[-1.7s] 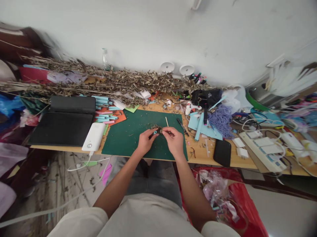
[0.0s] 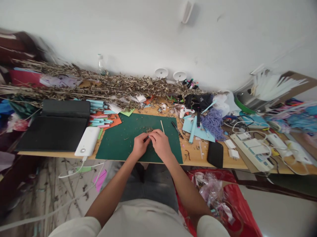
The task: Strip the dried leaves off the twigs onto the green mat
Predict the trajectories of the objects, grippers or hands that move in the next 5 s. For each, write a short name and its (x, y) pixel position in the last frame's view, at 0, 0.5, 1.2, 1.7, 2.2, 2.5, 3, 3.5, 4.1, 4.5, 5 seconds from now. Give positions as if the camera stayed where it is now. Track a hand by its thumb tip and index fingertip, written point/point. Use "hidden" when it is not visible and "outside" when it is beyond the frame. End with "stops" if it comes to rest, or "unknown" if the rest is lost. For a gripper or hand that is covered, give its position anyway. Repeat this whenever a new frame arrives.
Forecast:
small dried leafy twig piece: hidden hidden hidden (160, 134) (157, 132) (153, 135) (154, 133) (150, 135) stops
right hand: (152, 136)/(147, 136) (150, 135)/(148, 137) (151, 136)/(149, 135) (162, 134)/(159, 131) (160, 134)/(157, 131) (155, 137)/(152, 137) (156, 133)/(155, 132) (153, 137)/(150, 136) (152, 136)/(149, 136) stops

